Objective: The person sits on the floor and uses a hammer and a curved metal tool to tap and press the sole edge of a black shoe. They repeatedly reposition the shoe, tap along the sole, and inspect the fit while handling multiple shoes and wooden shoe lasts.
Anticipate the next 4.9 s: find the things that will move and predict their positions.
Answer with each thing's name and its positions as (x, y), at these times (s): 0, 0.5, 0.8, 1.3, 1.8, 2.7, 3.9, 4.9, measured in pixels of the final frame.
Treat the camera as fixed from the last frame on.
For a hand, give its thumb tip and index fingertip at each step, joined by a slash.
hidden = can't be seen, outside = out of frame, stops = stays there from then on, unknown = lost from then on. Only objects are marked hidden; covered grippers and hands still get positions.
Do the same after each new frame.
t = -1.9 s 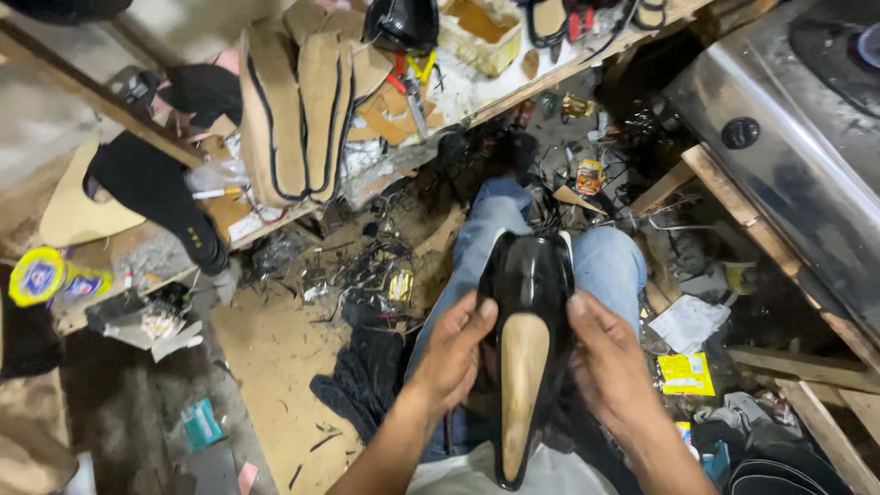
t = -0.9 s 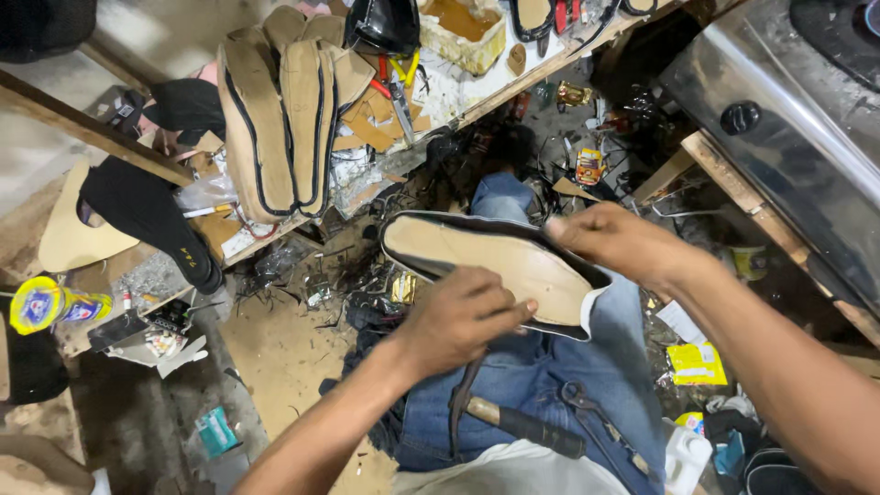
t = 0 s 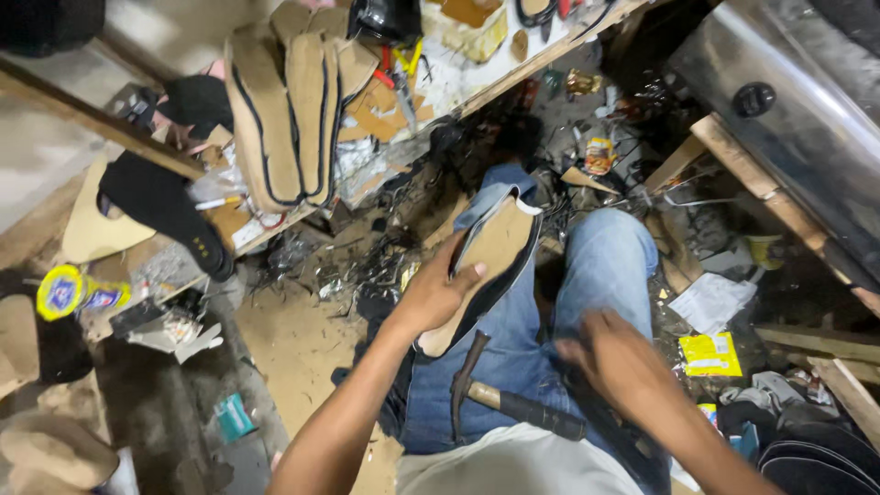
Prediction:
black shoe on a wooden last: (484, 268) (496, 258) (492, 250) (479, 267) (490, 265) (454, 301) (501, 226) (512, 238)
metal lasting pincers: (579, 376) (557, 345) (516, 262) (485, 251) (510, 269) (474, 324) (483, 266) (481, 354)
left hand: (483, 270)/(460, 231) (489, 265)/(466, 222) (492, 269)/(469, 225) (475, 272)/(455, 226) (477, 265)/(466, 244) (394, 341)/(394, 298) (473, 280)/(458, 229) (472, 279)/(462, 230)
right hand: (561, 347)/(582, 326) (553, 351)/(563, 336) (518, 274)/(527, 266) (507, 266)/(508, 252) (543, 292)/(536, 271) (476, 329)/(481, 320) (504, 287)/(509, 281) (492, 375)/(512, 358)

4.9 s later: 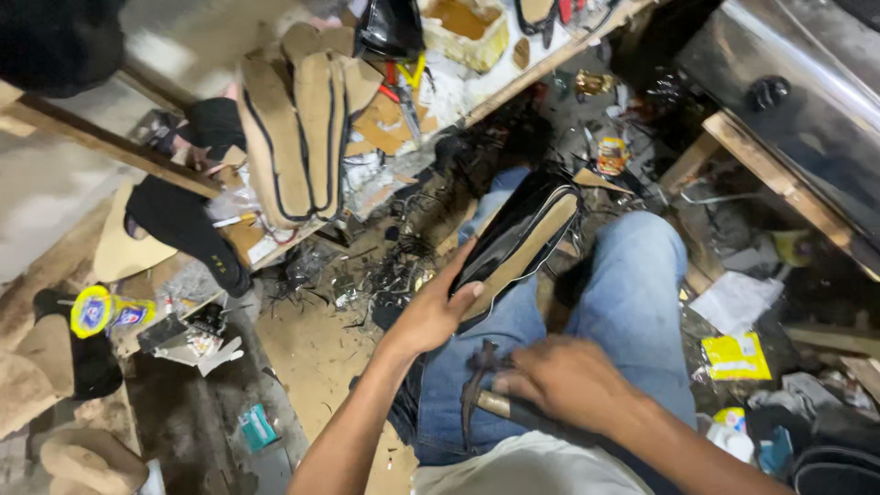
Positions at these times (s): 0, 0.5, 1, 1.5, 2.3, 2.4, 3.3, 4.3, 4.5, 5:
black shoe on a wooden last: (520, 245) (546, 283) (529, 269) (505, 244) (511, 225) (514, 225) (497, 204) outside outside outside
metal lasting pincers: (490, 362) (530, 393) stops
left hand: (481, 287)/(470, 238) (483, 327)/(492, 276) (478, 311)/(477, 264) (510, 303)/(468, 218) (530, 278)/(469, 198) (531, 281)/(471, 199) (452, 216)/(483, 202) (532, 252)/(548, 232) (537, 250)/(554, 231) (549, 248)/(568, 232)
right hand: (505, 382)/(524, 365) (590, 323)/(575, 219) (558, 276)/(571, 217) (520, 262)/(532, 209) (526, 247)/(541, 187) (530, 248)/(542, 187) (535, 304)/(562, 231) outside outside outside

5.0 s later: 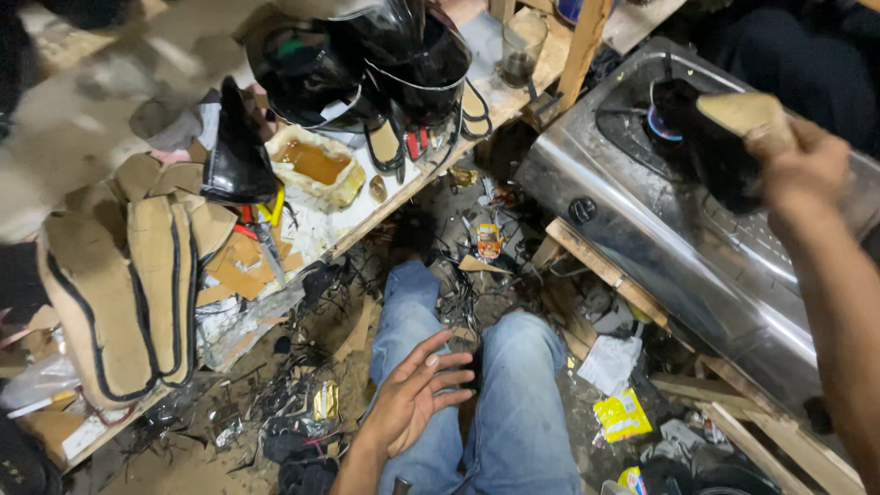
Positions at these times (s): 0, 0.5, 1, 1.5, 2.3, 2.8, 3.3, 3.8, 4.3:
black shoe on a wooden last: (722, 144) (587, 265) (389, 375) (338, 403) (459, 363) (485, 382) (495, 393) (489, 388) (484, 394)
metal lasting pincers: outside outside outside outside outside (552, 428) (500, 413) (493, 390) (491, 388)
left hand: (433, 358)/(449, 334) (455, 352)/(455, 320) (374, 332)/(354, 288) (322, 372)/(305, 337) (463, 324)/(447, 287) (482, 344)/(469, 307) (476, 335)/(498, 322) (478, 346)/(479, 322) (468, 345)/(484, 330)
right hand: (755, 133)/(769, 120) (653, 278)/(651, 244) (456, 388)/(441, 374) (350, 275)/(359, 274) outside/(482, 494) (522, 405)/(532, 391) (542, 386)/(539, 359) (533, 375)/(522, 356) (528, 370)/(522, 356)

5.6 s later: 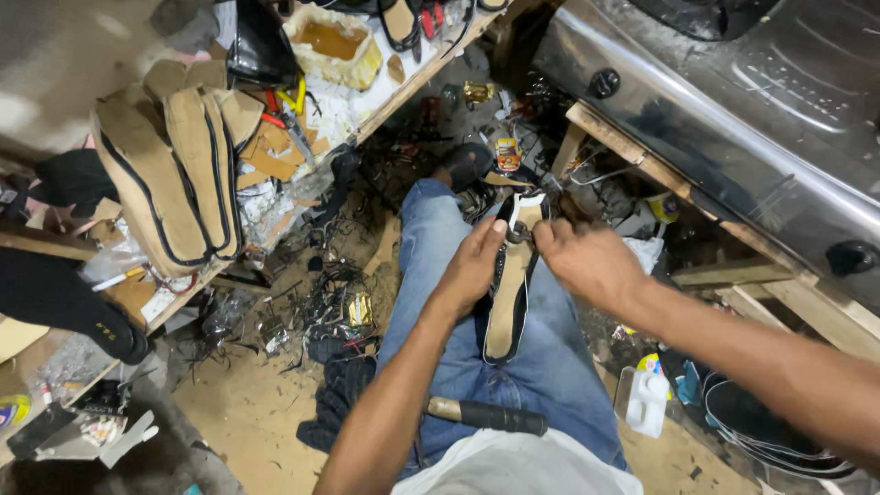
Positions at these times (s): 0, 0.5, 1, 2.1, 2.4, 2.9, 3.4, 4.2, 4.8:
black shoe on a wooden last: (512, 279) (529, 283) (542, 287) (530, 285) (537, 296) (522, 287) (506, 253) (538, 288) (480, 258)
metal lasting pincers: (525, 232) (552, 227) (573, 233) (561, 235) (575, 236) (550, 243) (551, 252) (644, 308) (533, 282)
left hand: (502, 226)/(515, 226) (525, 224)/(537, 213) (547, 234)/(547, 220) (534, 217)/(553, 228) (542, 233)/(548, 228) (537, 216)/(545, 220) (496, 240)/(496, 208) (569, 311)/(547, 256) (470, 272)/(466, 213)
right hand: (562, 265)/(554, 244) (582, 251)/(576, 239) (614, 276)/(606, 264) (587, 265)/(591, 252) (602, 280)/(613, 282) (587, 278)/(585, 263) (513, 262)/(531, 232) (583, 299)/(580, 298) (512, 300)/(499, 329)

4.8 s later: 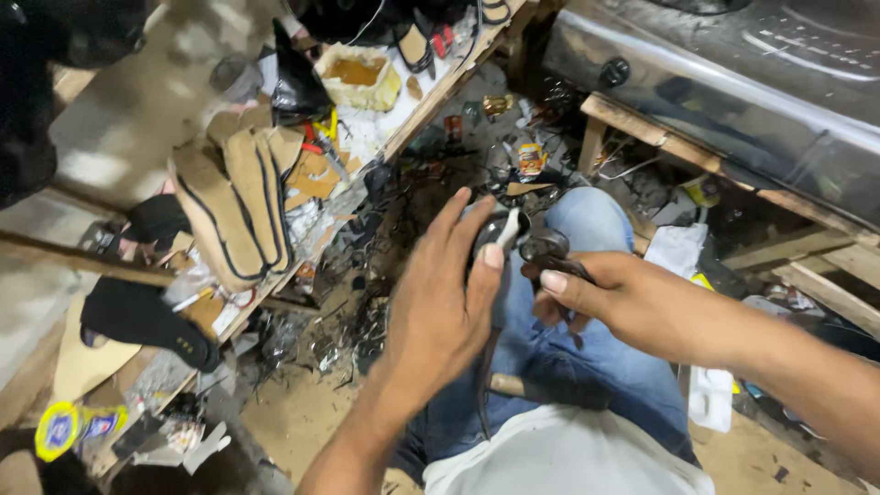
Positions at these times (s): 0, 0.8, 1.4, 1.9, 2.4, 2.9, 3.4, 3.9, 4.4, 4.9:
black shoe on a wooden last: (498, 241) (480, 254) (493, 245) (479, 254) (465, 255) (462, 255) (458, 260) (460, 267) (465, 279) (463, 266)
metal lasting pincers: (553, 261) (507, 242) (536, 244) (531, 257) (509, 257) (513, 256) (520, 264) (516, 275) (495, 308) (471, 314)
left hand: (489, 252)/(481, 202) (471, 235)/(488, 208) (494, 247)/(491, 199) (472, 241)/(471, 204) (457, 238)/(467, 212) (456, 240)/(463, 214) (455, 246)/(463, 221) (457, 263)/(460, 226) (452, 304)/(445, 257) (448, 313)/(435, 278)
right hand: (533, 278)/(527, 311) (558, 273)/(549, 254) (588, 285)/(580, 267) (557, 255)/(542, 222) (515, 256)/(508, 240) (515, 261)/(506, 240) (504, 275)/(497, 254) (504, 288)/(492, 263) (506, 336)/(484, 305) (495, 348)/(501, 346)

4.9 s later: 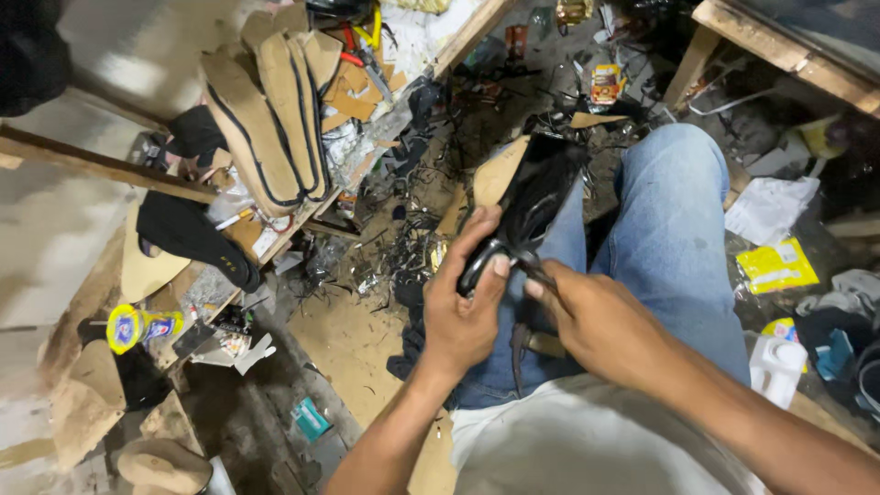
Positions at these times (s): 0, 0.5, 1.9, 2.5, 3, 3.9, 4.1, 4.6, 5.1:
black shoe on a wooden last: (523, 206) (556, 172) (582, 170) (597, 219) (612, 221) (553, 162) (534, 172) (558, 180) (551, 193)
hammer with black grip: (543, 344) (543, 344) (590, 352) (586, 345) (732, 259) outside (635, 207) (832, 298) (654, 251)
metal lasting pincers: (531, 267) (517, 230) (664, 344) (664, 344) (664, 344) (664, 344) (664, 344) (664, 344) hidden
left hand: (499, 259)/(488, 218) (493, 234)/(491, 206) (547, 208)/(540, 173) (613, 159)/(582, 100) (612, 120)/(609, 124) (512, 110)/(531, 65) (456, 111)/(510, 56) (499, 117)/(571, 98) (482, 127)/(537, 95)
right hand: (545, 298)/(551, 297) (565, 277)/(558, 259) (643, 364)/(659, 334) (576, 340)/(579, 322) (718, 234)/(674, 254) (694, 253)/(659, 246) (635, 195)/(604, 230) (688, 257)/(647, 278) (657, 272)/(624, 291)

